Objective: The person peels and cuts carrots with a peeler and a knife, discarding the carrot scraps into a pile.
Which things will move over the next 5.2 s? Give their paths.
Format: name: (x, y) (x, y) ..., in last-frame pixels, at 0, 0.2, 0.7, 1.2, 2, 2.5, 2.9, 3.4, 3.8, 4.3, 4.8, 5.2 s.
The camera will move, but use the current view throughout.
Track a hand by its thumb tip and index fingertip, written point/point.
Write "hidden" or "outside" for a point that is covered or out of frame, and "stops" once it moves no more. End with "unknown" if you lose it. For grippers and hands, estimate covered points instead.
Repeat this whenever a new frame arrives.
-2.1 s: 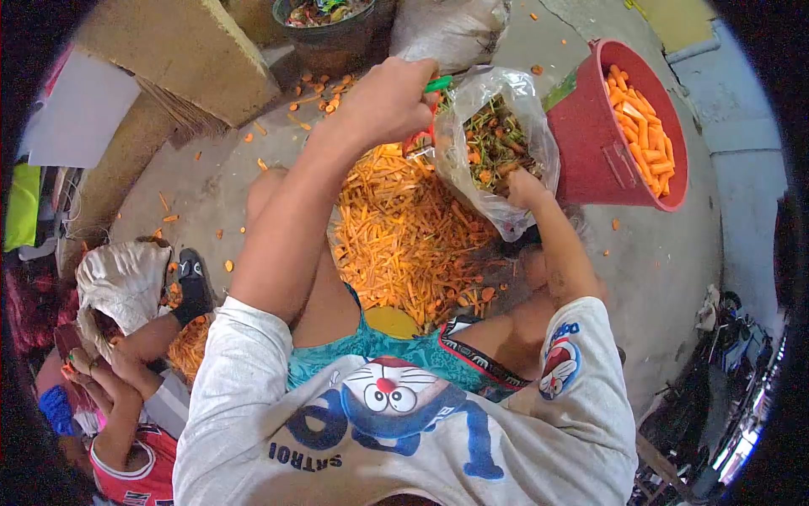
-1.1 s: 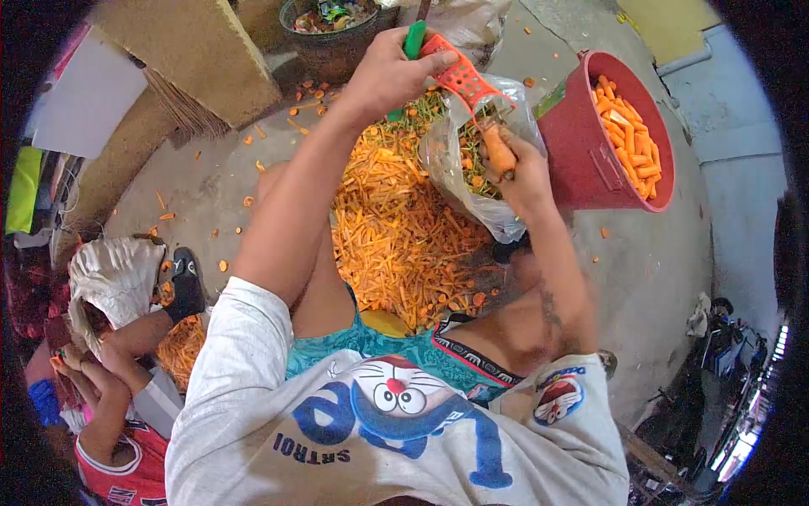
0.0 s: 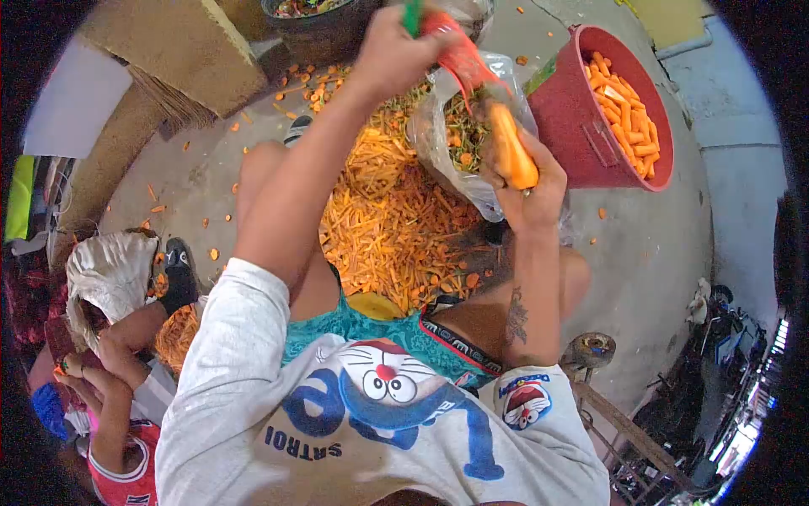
red-orange plastic peeler: (460, 56) (507, 127) (452, 48) (495, 107) (499, 104) (457, 49) (452, 75) (447, 150) (493, 167) (416, 136) (394, 122) (387, 121)
green-handled knife: (413, 15) (475, 74) (399, 12) (450, 59) (453, 60) (400, 20) (432, 43) (472, 96) (511, 137) (442, 78) (422, 64) (413, 63)
carrot: (512, 148) (519, 171) (513, 145) (527, 150) (528, 160) (525, 143) (522, 139) (552, 147) (533, 130) hidden hidden hidden
left hand: (461, 37)/(455, 31) (506, 103)/(505, 96) (453, 29)/(443, 26) (494, 76)/(488, 66) (500, 85)/(489, 77) (452, 29)/(443, 28) (444, 59)/(435, 45) (457, 114)/(449, 102) (486, 143)/(488, 120) (421, 97)/(413, 88) (402, 80)/(396, 71) (397, 77)/(391, 67)
right hand: (530, 134)/(499, 118) (532, 129)/(505, 117) (537, 138)/(501, 117) (541, 126)/(514, 111) (551, 132)/(523, 110) (544, 137)/(515, 120) (541, 132)/(509, 122) (578, 140)/(555, 115) (533, 142)/(529, 141) (608, 105)/(581, 87) (486, 161)/(481, 152) (480, 140)/(481, 132)

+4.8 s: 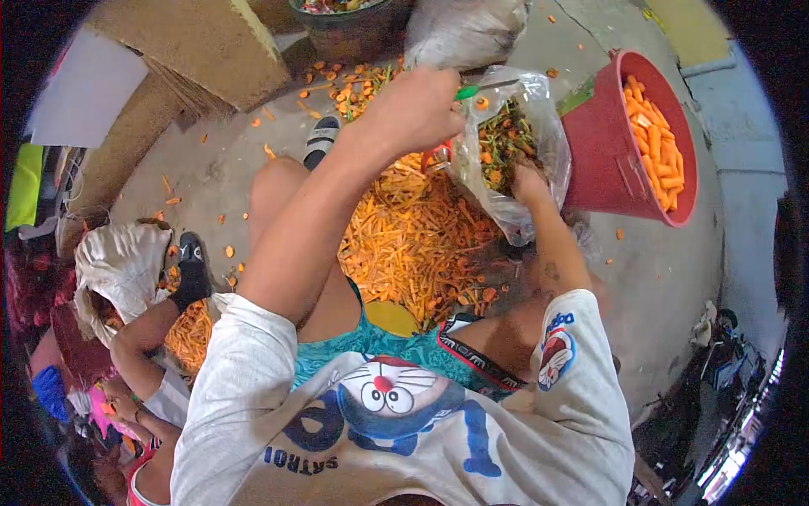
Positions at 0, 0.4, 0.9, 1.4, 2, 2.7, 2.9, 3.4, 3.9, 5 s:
red-orange plastic peeler: (439, 152) (432, 150) (460, 173) (460, 98) (548, 174) (520, 120) (500, 87) (514, 115) (544, 168) (524, 127)
green-handled knife: (473, 91) (464, 89) (492, 116) (433, 51) (513, 113) (470, 77) (436, 41) (458, 70) (491, 110) (463, 73)
carrot: hidden hidden (529, 146) (580, 157) (555, 175) (559, 174) (554, 185) (561, 180) (565, 198) (563, 204)
left hand: (451, 107)/(443, 95) (446, 104)/(438, 89) (470, 134)/(467, 112) (462, 78)/(443, 71) (546, 146)/(539, 135) (519, 101)/(506, 92) (502, 78)/(492, 69) (506, 90)/(497, 83) (543, 146)/(536, 129) (507, 91)/(500, 82)
right hand: (515, 181)/(511, 171) (512, 161)/(513, 152) (522, 146)/(516, 143) (584, 162)/(571, 142) (575, 163)/(552, 144) (574, 170)/(545, 152) (571, 178)/(544, 160) (576, 172)/(546, 149) (579, 174)/(551, 158) (577, 178)/(550, 165)

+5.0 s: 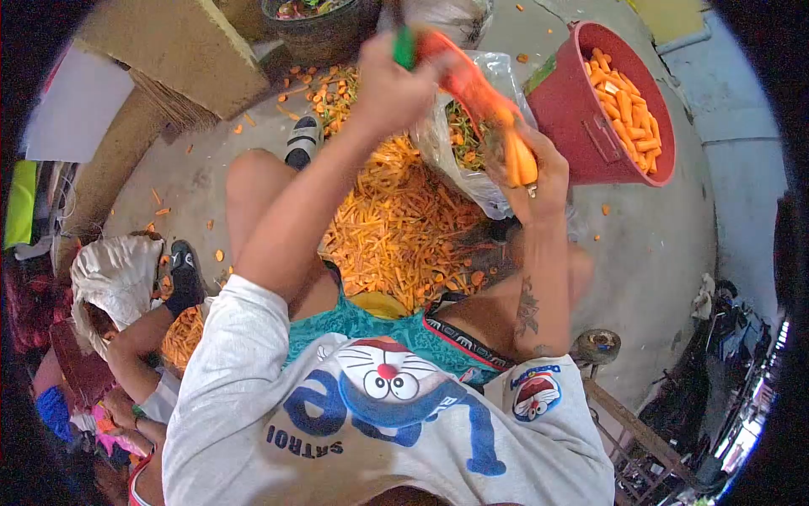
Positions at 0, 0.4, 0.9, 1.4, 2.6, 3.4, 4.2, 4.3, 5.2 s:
red-orange plastic peeler: (466, 82) (439, 55) (425, 51) hidden (410, 155) (401, 116) (379, 87) (377, 86) (394, 71)
green-handled knife: (403, 43) (378, 30) (384, 28) (482, 125) (434, 95) (438, 56) (394, 40) (393, 37) (395, 24)
carrot: (518, 152) (508, 135) (512, 122) (503, 129) (510, 122) (621, 105) hidden hidden hidden
left hand: (445, 53)/(439, 46) (439, 44)/(425, 39) (416, 34)/(409, 26) (452, 138)/(447, 118) (416, 114)/(408, 108) (415, 77)/(408, 65) (386, 49)/(381, 40) (383, 50)/(378, 41) (390, 43)/(386, 32)
right hand: (528, 124)/(500, 116) (530, 126)/(500, 121) (529, 120)/(499, 109) (518, 124)/(497, 123) (525, 117)/(537, 89) (638, 106)/(619, 87) (436, 149)/(439, 150) (467, 135)/(466, 134) (503, 78)/(501, 75)

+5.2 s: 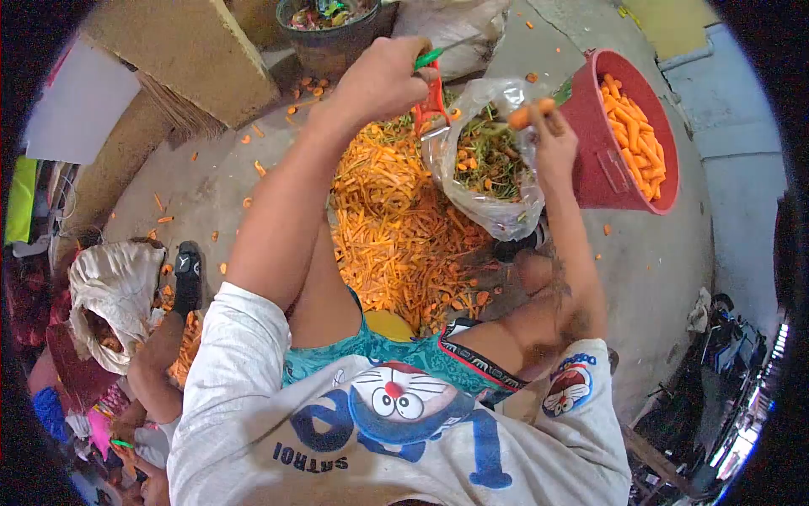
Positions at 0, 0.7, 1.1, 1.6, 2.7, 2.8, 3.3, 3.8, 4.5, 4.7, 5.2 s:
red-orange plastic peeler: (430, 104) (470, 112) (481, 100) (497, 84) (498, 84) (510, 105) (489, 80) (535, 157) (522, 124) (511, 114) (499, 91)
green-handled knife: (434, 54) (468, 68) (515, 112) (453, 34) (448, 43) (460, 62) (436, 37) (492, 105) (473, 72) (459, 71) (443, 48)
short carrot: (531, 113) (566, 132) (543, 132) (548, 162) (543, 171) (549, 168) (537, 178) (547, 190) (542, 182) (546, 169) (541, 179)
left hand: (427, 75)/(422, 61) (478, 98)/(468, 83) (491, 127)/(489, 105) (498, 66)/(488, 65) (507, 76)/(499, 71) (508, 83)/(498, 76) (486, 58)/(477, 55) (524, 106)/(516, 99) (525, 113)/(516, 102) (506, 90)/(493, 85) (497, 75)/(488, 66)
right hand: (529, 113)/(526, 110) (576, 142)/(573, 128) (561, 139)/(550, 123) (564, 145)/(548, 132) (562, 153)/(548, 138) (567, 156)/(549, 140) (555, 167)/(541, 145) (559, 158)/(543, 140) (563, 157)/(546, 138) (561, 160)/(542, 141) (560, 163)/(542, 143)

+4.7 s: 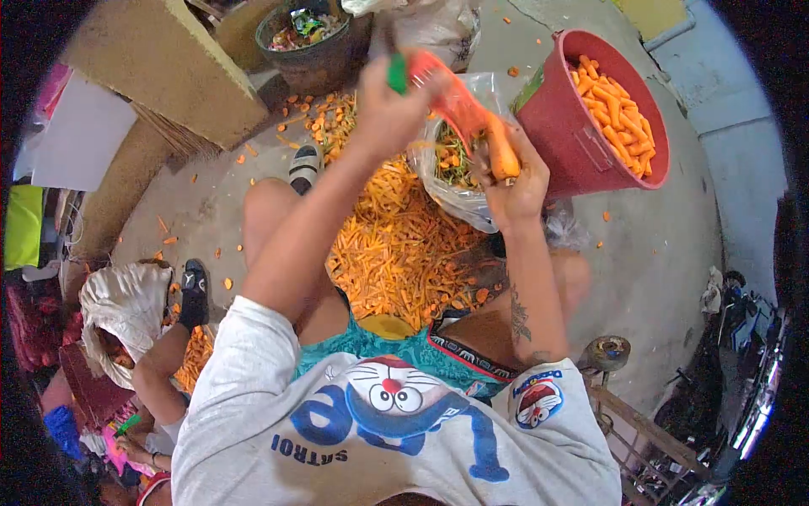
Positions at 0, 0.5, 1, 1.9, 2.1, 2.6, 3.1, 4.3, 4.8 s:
red-orange plastic peeler: (454, 99) (440, 79) (477, 131) (435, 79) (439, 82) (406, 174) hidden (381, 153) (375, 146)
green-handled knife: (397, 68) (379, 50) (426, 95) (378, 53) (384, 54) (440, 123) (479, 134) (407, 95) (394, 87)
left hand: (443, 77)/(433, 75) (433, 64)/(425, 58) (459, 88)/(450, 83) (426, 61)/(418, 55) (436, 69)/(430, 66) (429, 140)/(418, 134) (446, 138)/(441, 125) (389, 113)/(382, 102) (379, 103)/(374, 95)
right hand: (516, 137)/(495, 121) (509, 138)/(491, 122) (514, 135)/(495, 116) (514, 144)/(488, 130) (506, 137)/(488, 122) (507, 134)/(490, 137) (514, 130)/(489, 131) (480, 198)/(483, 191) (477, 167)/(489, 162)

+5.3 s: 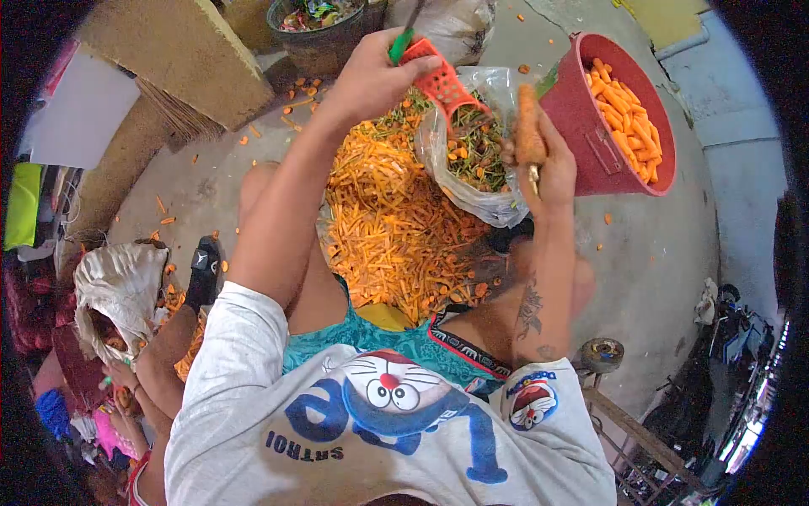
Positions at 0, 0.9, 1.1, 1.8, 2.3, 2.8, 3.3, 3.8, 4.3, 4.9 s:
red-orange plastic peeler: (440, 82) (442, 55) (496, 116) (481, 99) (439, 58) (509, 145) (472, 87) (373, 31) (237, 58) (199, 69)
green-handled knife: (403, 40) (384, 31) (443, 68) (428, 57) (380, 35) (459, 98) (412, 49) (329, 81) (176, 62) hidden
carrot with stem: (528, 126) (520, 150) (524, 166) (520, 164) (517, 147) (524, 179) (505, 117) (326, 121) stops
left hand: (438, 64)/(427, 61) (447, 42)/(439, 41) (498, 103)/(492, 92) (480, 82)/(473, 73) (429, 39)/(424, 42) (498, 107)/(494, 95) (463, 64)/(459, 61) outside/(343, 2) (200, 55)/(199, 47) (179, 76)/(182, 56)
right hand: (543, 119)/(516, 101) (536, 144)/(507, 121) (535, 139)/(507, 118) (534, 140)/(506, 120) (533, 143)/(503, 120) (537, 135)/(508, 119) (537, 133)/(510, 116) (540, 119)/(522, 110) (349, 108)/(350, 110) (337, 120)/(333, 107)

